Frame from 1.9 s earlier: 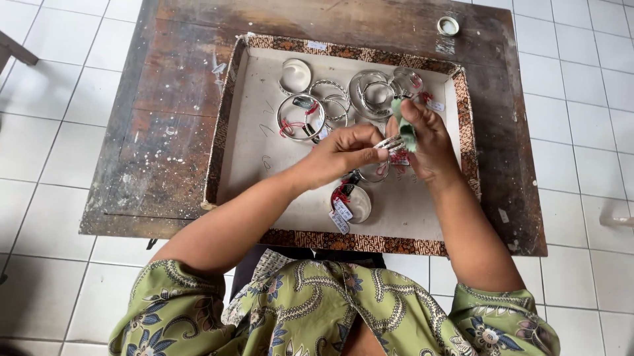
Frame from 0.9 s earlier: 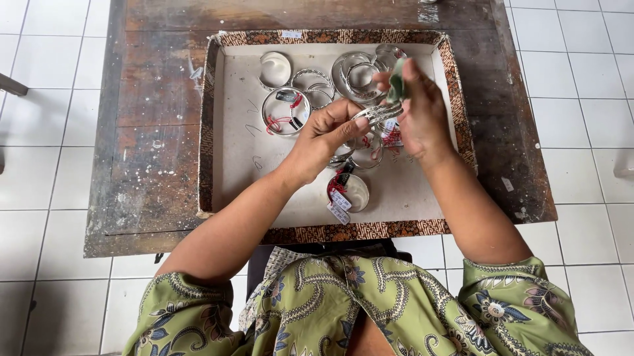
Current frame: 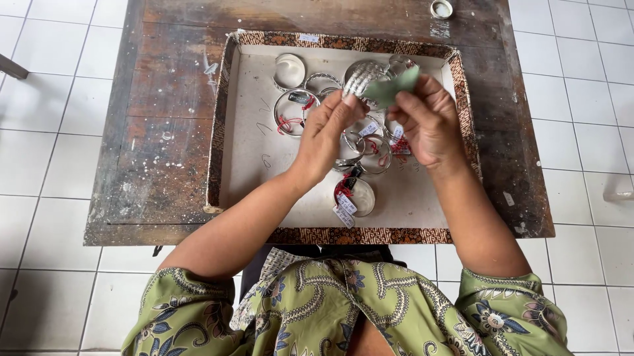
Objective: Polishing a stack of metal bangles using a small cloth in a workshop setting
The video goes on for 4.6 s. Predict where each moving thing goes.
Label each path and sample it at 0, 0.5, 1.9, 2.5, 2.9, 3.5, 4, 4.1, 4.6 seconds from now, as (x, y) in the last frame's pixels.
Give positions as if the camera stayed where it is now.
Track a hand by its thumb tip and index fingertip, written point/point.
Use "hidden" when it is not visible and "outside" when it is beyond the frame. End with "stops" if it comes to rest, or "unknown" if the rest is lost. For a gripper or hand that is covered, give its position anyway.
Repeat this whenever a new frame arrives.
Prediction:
stack of silver bangles: (367, 84) (397, 114) (397, 113) (402, 120) (408, 110) (414, 125) (408, 134) (406, 133) (393, 136)
small green polishing cloth: (390, 88) (376, 100) (404, 96) (400, 94) (419, 88) (427, 106) (408, 101) (394, 102) (369, 122)
left hand: (349, 96)/(364, 112) (395, 146)/(392, 139) (385, 127)/(382, 151) (396, 142)/(384, 154) (392, 136)/(395, 123) (405, 157)/(394, 126) (407, 172)/(378, 67) (403, 168)/(374, 67) (390, 169)/(378, 76)
right hand: (399, 95)/(402, 83) (383, 95)/(394, 94) (410, 96)/(417, 91) (398, 94)/(430, 100) (414, 88)/(443, 98) (419, 147)/(444, 124) (409, 107)/(440, 108) (398, 109)/(425, 109) (364, 130)/(358, 109)

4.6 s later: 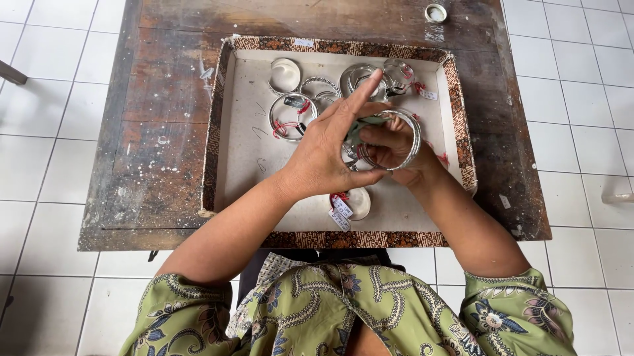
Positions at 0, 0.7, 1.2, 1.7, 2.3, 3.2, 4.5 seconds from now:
stack of silver bangles: (389, 139) (391, 125) (386, 122) (376, 124) (376, 132) (380, 134) (382, 129)
small green polishing cloth: (366, 126) (392, 111) (400, 105) (394, 106) (394, 113) (394, 125) (403, 115)
left hand: (387, 171)/(373, 80) (387, 145)/(378, 92) (367, 121)/(375, 101) (387, 159)/(388, 88) (373, 154)/(390, 107) (391, 147)/(382, 129) (375, 134)/(369, 78)
right hand: (361, 133)/(354, 112) (384, 103)/(405, 97) (400, 98)/(401, 105) (383, 105)/(382, 123) (365, 125)/(370, 120) (387, 116)/(398, 122) (401, 108)/(401, 111)

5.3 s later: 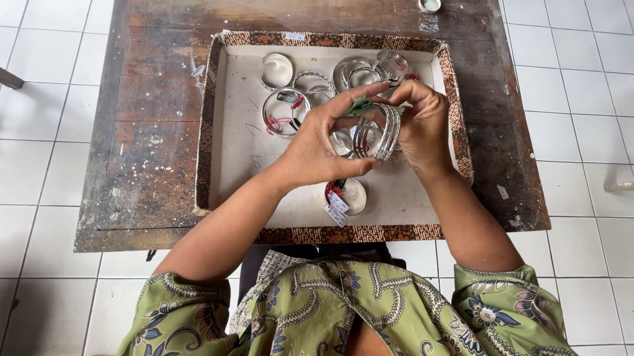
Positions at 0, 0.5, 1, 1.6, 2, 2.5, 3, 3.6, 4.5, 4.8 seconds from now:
stack of silver bangles: (378, 132) (350, 92) (349, 89) (358, 99) (359, 100) (351, 92) (345, 98) (362, 100) (357, 95) (361, 93)
small green polishing cloth: (363, 105) (387, 91) (371, 99) (378, 115) (381, 108) (356, 119) (348, 123) (382, 111) (362, 125) (362, 124)
left hand: (385, 164)/(386, 81) (362, 117)/(341, 54) (360, 112)/(341, 60) (370, 130)/(367, 74) (372, 134)/(370, 77) (352, 93)/(340, 73) (340, 83)/(344, 89) (368, 133)/(374, 84) (360, 109)/(348, 64) (359, 105)/(352, 70)
right hand: (370, 111)/(389, 111) (375, 103)/(389, 98) (389, 101)/(376, 95) (381, 98)/(377, 98) (385, 85)/(378, 93) (357, 111)/(358, 113) (347, 119)/(353, 119) (383, 89)/(377, 98) (365, 113)/(366, 115) (370, 106)/(368, 116)

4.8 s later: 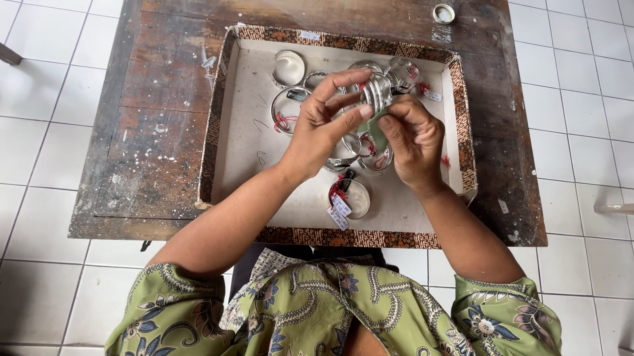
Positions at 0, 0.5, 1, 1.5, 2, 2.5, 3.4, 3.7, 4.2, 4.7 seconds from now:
stack of silver bangles: (375, 98) (376, 89) (378, 92) (389, 86) (374, 98) (370, 103) (377, 100) (377, 107) (367, 98) (368, 99)
small green polishing cloth: (373, 129) (379, 120) (369, 123) (377, 114) (361, 124) (369, 137) (379, 120) (395, 120) (366, 122) (374, 131)
left hand: (373, 110)/(368, 74) (362, 106)/(348, 46) (353, 90)/(361, 74) (354, 94)/(352, 95) (337, 81)/(362, 60) (368, 107)/(370, 66) (386, 128)/(384, 82) (369, 134)/(391, 88) (353, 91)/(362, 70) (370, 107)/(371, 70)
right hand: (383, 112)/(379, 121) (389, 114)/(391, 119) (376, 124)/(382, 122) (388, 112)/(389, 115) (378, 131)/(387, 131) (377, 131)/(378, 130) (393, 115)/(388, 119) (399, 107)/(392, 100) (381, 119)/(382, 123) (382, 116)/(380, 120)

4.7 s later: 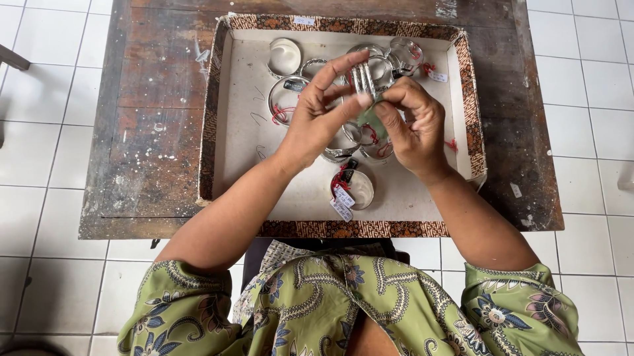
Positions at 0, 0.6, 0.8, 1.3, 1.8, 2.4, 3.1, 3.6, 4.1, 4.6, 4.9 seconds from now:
stack of silver bangles: (365, 86) (382, 99) (381, 95) (382, 95) (391, 107) (379, 112) (397, 111) (388, 106) (388, 110) (373, 118) (378, 118)
small green polishing cloth: (372, 120) (395, 83) (394, 75) (402, 61) (394, 79) (380, 97) (380, 86) (397, 77) (397, 87) (369, 100) (374, 91)
left hand: (366, 95)/(366, 55) (357, 91)/(365, 88) (360, 96)/(361, 94) (375, 120)/(363, 114) (383, 133)/(381, 134) (381, 122)/(376, 132) (386, 144)/(387, 138) (386, 124)/(383, 141) (391, 126)/(383, 142) (375, 121)/(381, 119) (382, 123)/(377, 140)
right hand: (380, 104)/(378, 108) (410, 78)/(405, 68) (413, 83)/(401, 61) (415, 80)/(414, 59) (412, 83)/(408, 74) (398, 97)/(389, 102) (385, 90)/(395, 83) (403, 79)/(409, 80) (399, 84)/(409, 93) (377, 103)/(371, 109) (386, 104)/(372, 98)

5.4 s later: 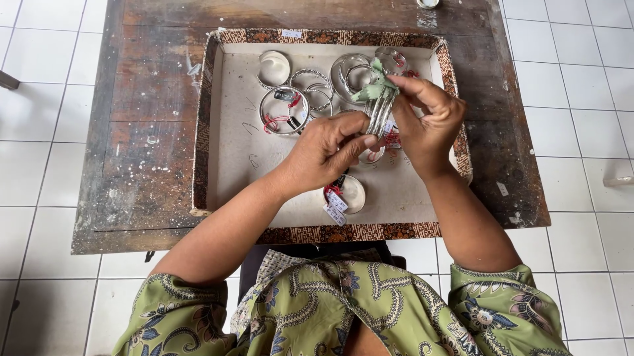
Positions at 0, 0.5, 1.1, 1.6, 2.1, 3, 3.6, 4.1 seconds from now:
stack of silver bangles: (380, 114) (388, 110) (371, 110) (383, 107) (385, 107) (361, 81) (368, 93) (341, 89)
small green polishing cloth: (376, 85) (356, 96) (373, 82) (386, 79) (368, 86) (409, 65) (390, 65) (356, 117)
left hand: (378, 135)/(366, 145) (371, 139)/(378, 136) (365, 119)/(371, 135) (371, 127)/(366, 143) (372, 138)/(369, 139) (351, 103)/(350, 121) (350, 108)/(342, 123) (336, 90)/(331, 51)
right hand: (390, 91)/(387, 82) (366, 102)/(369, 105) (390, 92)/(382, 85) (401, 85)/(399, 77) (378, 89)/(379, 84) (418, 74)/(419, 62) (398, 81)/(388, 65) (360, 112)/(358, 103)

